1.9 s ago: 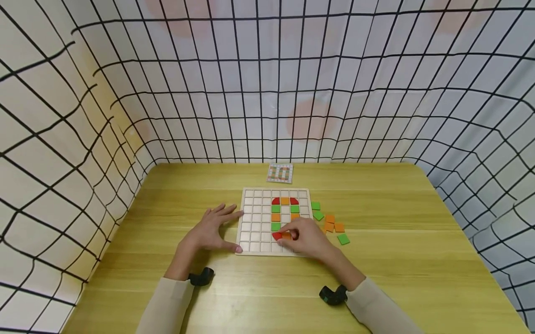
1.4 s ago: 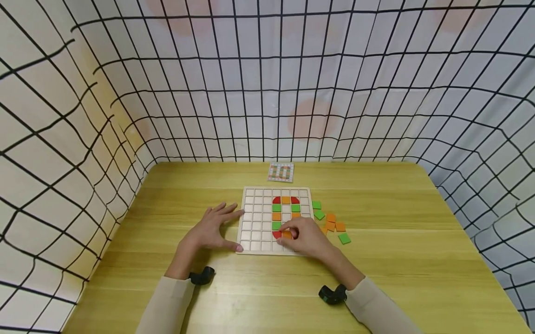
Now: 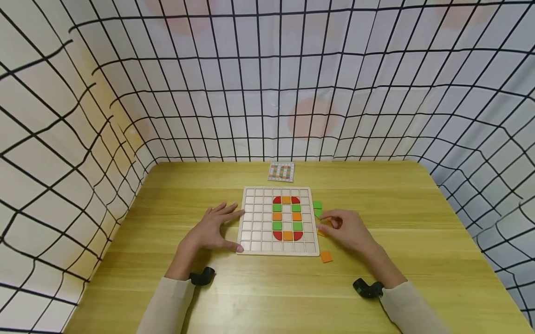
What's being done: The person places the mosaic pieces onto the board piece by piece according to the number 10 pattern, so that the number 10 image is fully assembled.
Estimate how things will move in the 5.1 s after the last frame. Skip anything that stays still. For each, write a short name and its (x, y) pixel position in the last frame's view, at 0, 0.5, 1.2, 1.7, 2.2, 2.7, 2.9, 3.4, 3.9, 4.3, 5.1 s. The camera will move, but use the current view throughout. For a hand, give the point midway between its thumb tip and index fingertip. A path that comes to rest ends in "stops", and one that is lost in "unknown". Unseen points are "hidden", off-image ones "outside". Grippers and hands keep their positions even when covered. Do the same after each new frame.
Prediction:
orange square tile: (341, 226) (342, 225) (349, 223) (349, 220) (329, 209) (293, 199) (277, 199) (255, 198) (250, 198) stops
right hand: (322, 223) (345, 223) (351, 223) (351, 221) (332, 211) (293, 201) (279, 200) (257, 198) (252, 198) (252, 198) (282, 195)

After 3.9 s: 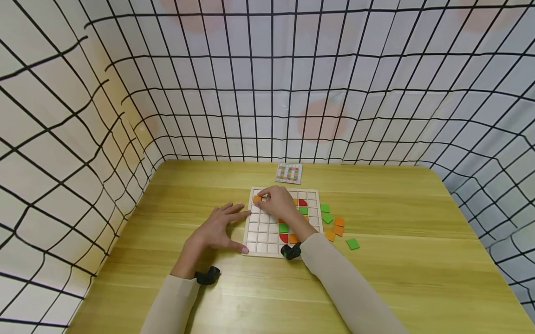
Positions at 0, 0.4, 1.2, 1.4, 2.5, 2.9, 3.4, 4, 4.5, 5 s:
green square tile: (353, 244) (353, 244) (353, 244) (353, 244) (353, 244) (353, 244) (352, 245) (351, 234) (340, 224) (323, 214)
right hand: (259, 199) (259, 199) (290, 197) (304, 200) (354, 236) (357, 245) (355, 245) (355, 234) (344, 225) (326, 217)

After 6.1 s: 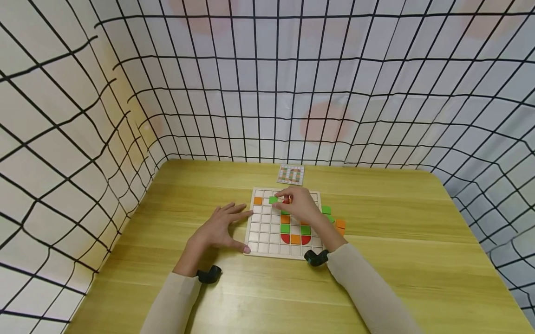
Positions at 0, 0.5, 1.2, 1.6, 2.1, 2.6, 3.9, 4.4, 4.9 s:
orange square tile: (340, 224) (340, 224) (340, 224) (340, 224) hidden hidden (347, 222) (347, 218) (330, 211)
right hand: (277, 201) (273, 200) (271, 200) (282, 201) (311, 205) (338, 213) (350, 222) (350, 219) (333, 212)

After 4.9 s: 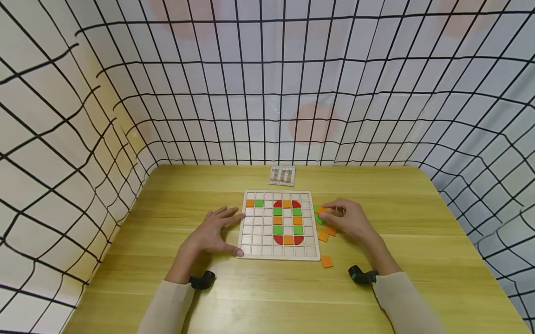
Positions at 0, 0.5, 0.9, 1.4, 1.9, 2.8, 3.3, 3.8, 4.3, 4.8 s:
orange square tile: (321, 211) (289, 207) (270, 209) (260, 210) stops
green square tile: (317, 209) (317, 209) (317, 209) (317, 209) (317, 209) (317, 209) (317, 209) (317, 209) (327, 210) (328, 210)
right hand: (323, 211) (292, 209) (274, 209) (263, 209) (262, 210) (279, 207) (303, 210) (321, 210) (333, 210) (332, 211)

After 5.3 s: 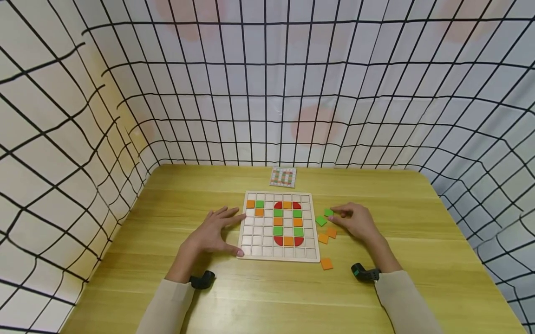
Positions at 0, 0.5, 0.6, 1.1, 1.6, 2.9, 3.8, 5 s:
green square tile: (329, 212) (323, 210) (319, 209) (291, 208) (271, 213) (259, 220) stops
right hand: (333, 213) (327, 211) (323, 210) (295, 210) (274, 214) (264, 219) (282, 215) (334, 226)

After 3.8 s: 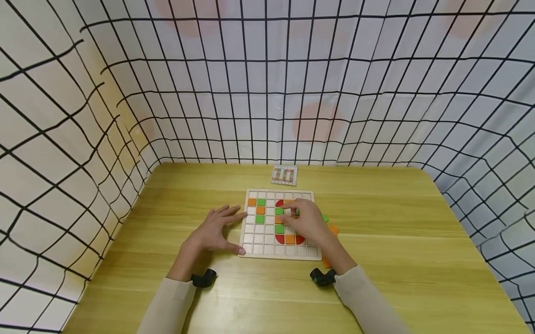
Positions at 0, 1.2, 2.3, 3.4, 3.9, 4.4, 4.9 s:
orange square tile: (334, 231) (334, 231) (339, 228) (332, 220) (306, 221) (281, 223) (265, 225)
right hand: (284, 213) (336, 225) (344, 228) (335, 221) (310, 222) (284, 224) (268, 225)

